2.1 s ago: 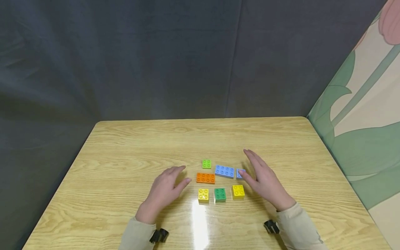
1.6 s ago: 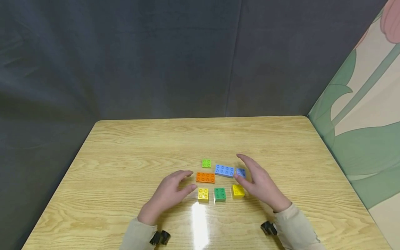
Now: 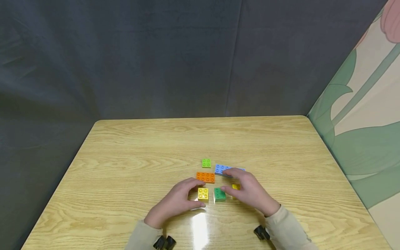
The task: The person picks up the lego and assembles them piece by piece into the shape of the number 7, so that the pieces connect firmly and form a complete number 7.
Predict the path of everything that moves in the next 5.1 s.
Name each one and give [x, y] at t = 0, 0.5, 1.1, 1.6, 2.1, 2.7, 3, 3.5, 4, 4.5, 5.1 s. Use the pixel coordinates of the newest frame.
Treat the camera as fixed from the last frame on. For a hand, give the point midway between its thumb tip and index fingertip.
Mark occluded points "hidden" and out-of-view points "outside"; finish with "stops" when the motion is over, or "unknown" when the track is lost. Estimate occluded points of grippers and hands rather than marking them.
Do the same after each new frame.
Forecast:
dark green square brick: [219, 194] [219, 194] [220, 193] [220, 192] [219, 190] [217, 188] [215, 187] [212, 187] [208, 187] [206, 188] [205, 188]
right hand: [226, 180] [222, 190] [223, 195] [223, 195] [222, 192] [220, 190] [218, 190] [214, 190] [210, 190] [208, 191] [207, 191]

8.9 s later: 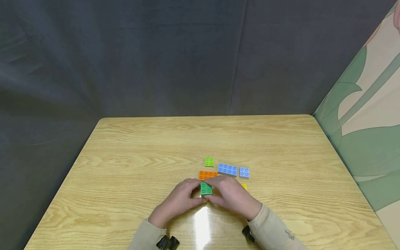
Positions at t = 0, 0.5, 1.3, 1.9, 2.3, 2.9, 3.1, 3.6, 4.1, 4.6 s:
right hand: [208, 191] [208, 191] [208, 191] [209, 191] [216, 189] [225, 188] [228, 187] [233, 188] [238, 188] [242, 190]

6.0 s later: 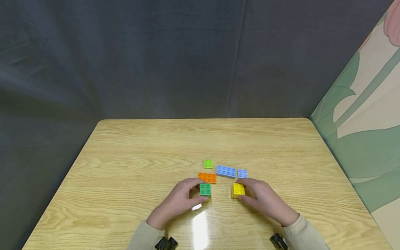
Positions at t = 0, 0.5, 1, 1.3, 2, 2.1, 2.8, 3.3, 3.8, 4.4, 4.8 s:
yellow square brick: [238, 190] [235, 188] [231, 186] [229, 186] [223, 182] [221, 182] [216, 181] [214, 182] [212, 183] [210, 184] [208, 184]
right hand: [241, 190] [238, 188] [235, 186] [232, 185] [226, 183] [224, 183] [219, 183] [216, 184] [215, 184] [212, 185] [211, 185]

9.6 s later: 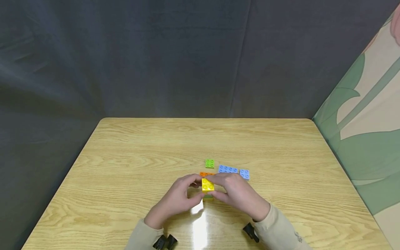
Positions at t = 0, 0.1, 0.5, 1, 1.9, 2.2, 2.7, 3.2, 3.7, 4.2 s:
right hand: [211, 186] [211, 186] [212, 185] [211, 186] [217, 183] [220, 180] [220, 179] [218, 178] stops

